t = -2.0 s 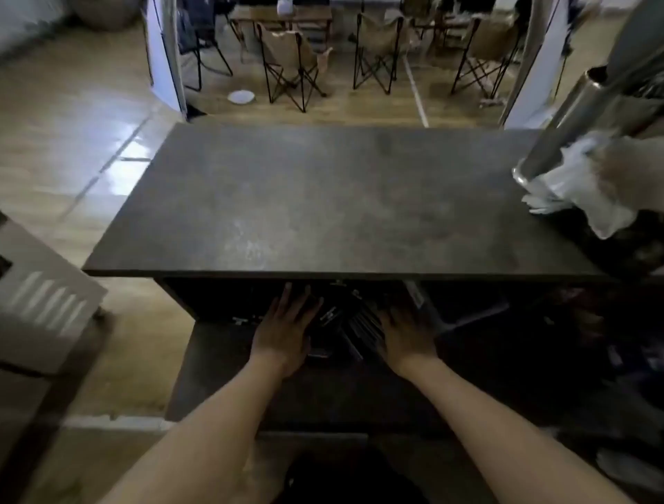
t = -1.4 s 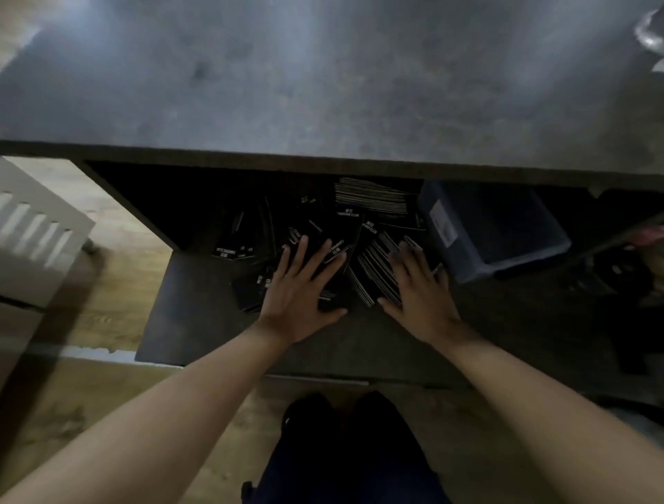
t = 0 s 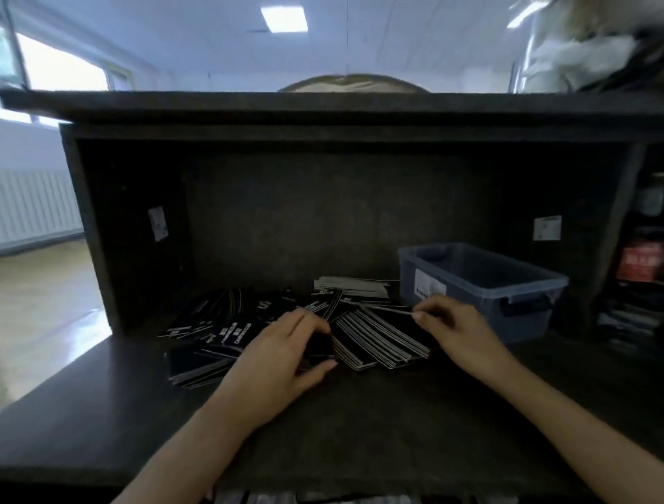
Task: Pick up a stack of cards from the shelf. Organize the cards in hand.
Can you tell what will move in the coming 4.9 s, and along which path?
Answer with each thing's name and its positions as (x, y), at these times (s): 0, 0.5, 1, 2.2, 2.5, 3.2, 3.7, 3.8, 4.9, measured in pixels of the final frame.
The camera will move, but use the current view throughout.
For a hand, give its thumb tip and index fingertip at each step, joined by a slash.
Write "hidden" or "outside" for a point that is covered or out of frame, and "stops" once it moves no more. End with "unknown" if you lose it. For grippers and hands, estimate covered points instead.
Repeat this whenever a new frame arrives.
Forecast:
stack of black printed cards: (368, 338) (354, 365) (350, 374) (350, 375) (351, 373) (349, 375) (353, 375) (352, 376) (355, 381)
left hand: (338, 365)/(337, 330) (324, 359)/(321, 351) (316, 370)/(320, 357) (315, 368)/(322, 352) (316, 374)/(314, 327) (316, 375)/(323, 356) (315, 377)/(328, 347) (315, 377)/(328, 350) (318, 380)/(326, 344)
right hand: (412, 314)/(407, 312) (409, 312)/(392, 317) (430, 321)/(421, 324) (432, 305)/(422, 308) (402, 340)/(381, 346) (434, 315)/(426, 316) (412, 321)/(394, 333) (414, 333)/(410, 319) (421, 320)/(398, 335)

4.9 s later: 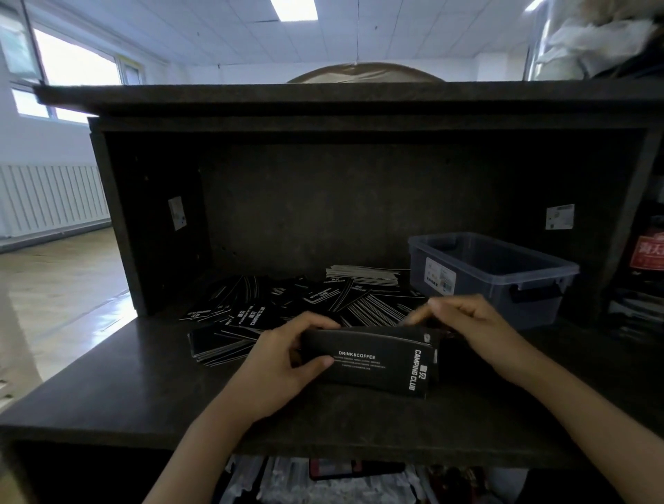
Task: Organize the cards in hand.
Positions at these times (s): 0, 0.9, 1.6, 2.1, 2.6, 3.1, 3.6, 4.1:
left hand: (332, 358)/(339, 325) (330, 355)/(332, 325) (327, 356)/(334, 326) (325, 354)/(329, 317) (326, 354)/(335, 326) (324, 353)/(327, 304) (326, 355)/(333, 321) (326, 354)/(332, 317)
right hand: (430, 304)/(409, 318) (449, 296)/(441, 290) (419, 333)/(423, 320) (443, 290)/(431, 299) (421, 333)/(419, 318) (429, 304)/(417, 314) (427, 329)/(425, 322) (436, 314)/(431, 315)

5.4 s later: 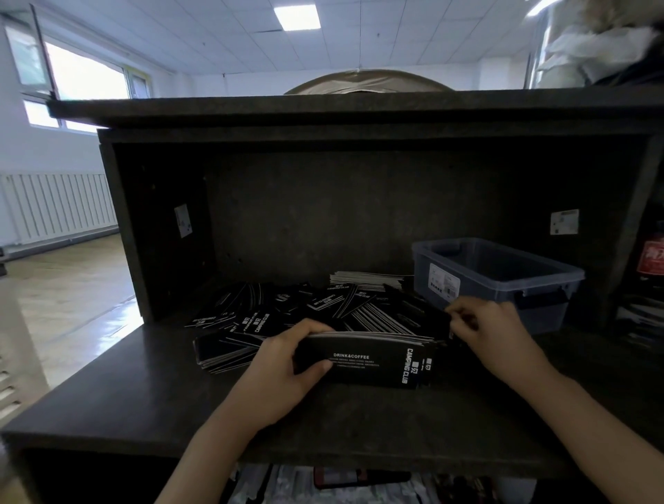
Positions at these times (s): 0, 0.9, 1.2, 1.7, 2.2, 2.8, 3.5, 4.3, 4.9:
stack of black printed cards: (363, 360) (365, 359) (365, 359) (367, 359) (366, 361) (365, 360) (363, 358) (344, 363) (344, 363)
left hand: (332, 362)/(340, 334) (334, 361)/(340, 339) (333, 362)/(331, 317) (333, 357)/(345, 328) (334, 359)/(342, 335) (334, 360)/(332, 313) (331, 356)/(336, 322) (311, 360)/(323, 338) (317, 363)/(323, 337)
right hand: (448, 319)/(439, 309) (425, 355)/(408, 324) (464, 300)/(455, 296) (428, 329)/(407, 311) (434, 335)/(417, 319) (431, 331)/(413, 334) (458, 308)/(443, 297) (409, 359)/(392, 324) (467, 296)/(452, 282)

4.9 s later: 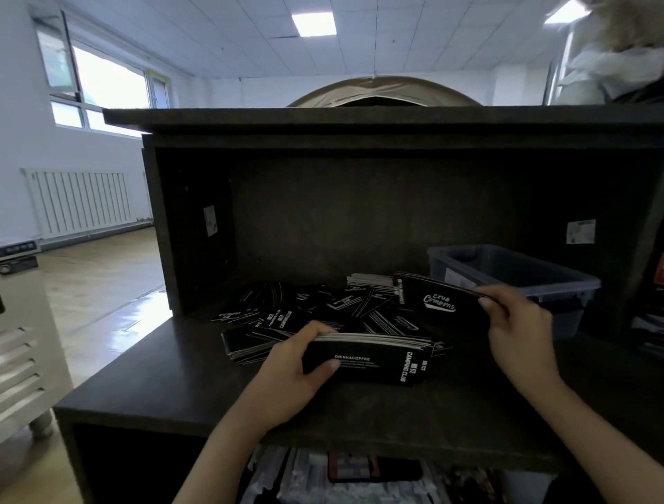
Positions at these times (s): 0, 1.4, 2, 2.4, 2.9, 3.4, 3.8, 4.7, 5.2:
left hand: (341, 358)/(347, 333) (338, 364)/(340, 337) (343, 367)/(348, 307) (341, 366)/(347, 331) (336, 366)/(344, 333) (343, 371)/(325, 286) (346, 369)/(357, 326) (343, 367)/(349, 336) (338, 366)/(336, 337)
right hand: (485, 300)/(470, 286) (439, 345)/(437, 328) (428, 336)/(397, 344) (422, 362)/(410, 328) (462, 320)/(454, 308) (441, 337)/(421, 302) (438, 357)/(398, 332) (412, 356)/(403, 323) (422, 344)/(415, 326)

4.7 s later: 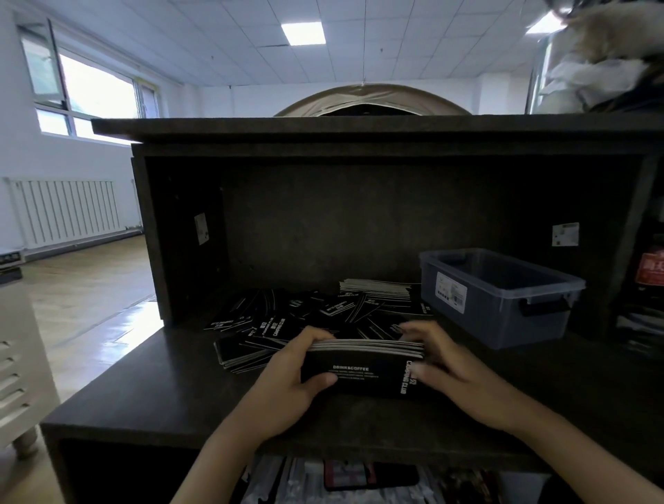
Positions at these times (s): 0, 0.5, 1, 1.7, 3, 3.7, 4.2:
stack of black printed cards: (363, 366) (350, 365) (348, 367) (354, 370) (354, 369) (343, 363) (342, 365)
left hand: (337, 373)/(342, 341) (332, 372)/(329, 343) (332, 373)/(329, 342) (333, 374)/(336, 342) (335, 377)/(338, 328) (325, 373)/(320, 336) (326, 377)/(319, 337)
right hand: (405, 360)/(395, 327) (415, 348)/(407, 330) (440, 332)/(439, 330) (420, 354)/(431, 325) (399, 324)/(377, 327) (394, 329)/(383, 308) (444, 289)/(438, 277)

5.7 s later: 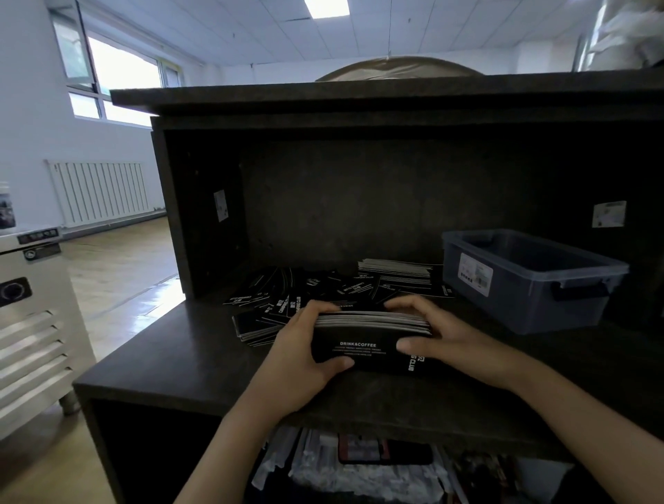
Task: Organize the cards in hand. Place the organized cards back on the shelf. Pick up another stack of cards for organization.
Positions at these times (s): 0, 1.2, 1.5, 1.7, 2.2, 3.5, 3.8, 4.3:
stack of black printed cards: (369, 341) (470, 336) (467, 335) (448, 337) stops
stack of black cards with script logo: (262, 326) (262, 326) (262, 326) (262, 326) (302, 320) (303, 322) (307, 325) (313, 315)
left hand: (353, 361)/(345, 308) (439, 325)/(410, 314) (416, 298)/(391, 294) (335, 303)/(331, 287) (284, 331)/(276, 293) (278, 327)/(275, 306) (282, 328)/(285, 302) (291, 313)/(295, 293)
right hand: (391, 343)/(380, 308) (473, 362)/(476, 320) (469, 356)/(486, 300) (419, 353)/(422, 305) (315, 329)/(323, 299) (300, 342)/(297, 318) (303, 341)/(303, 330) (327, 343)/(320, 272)

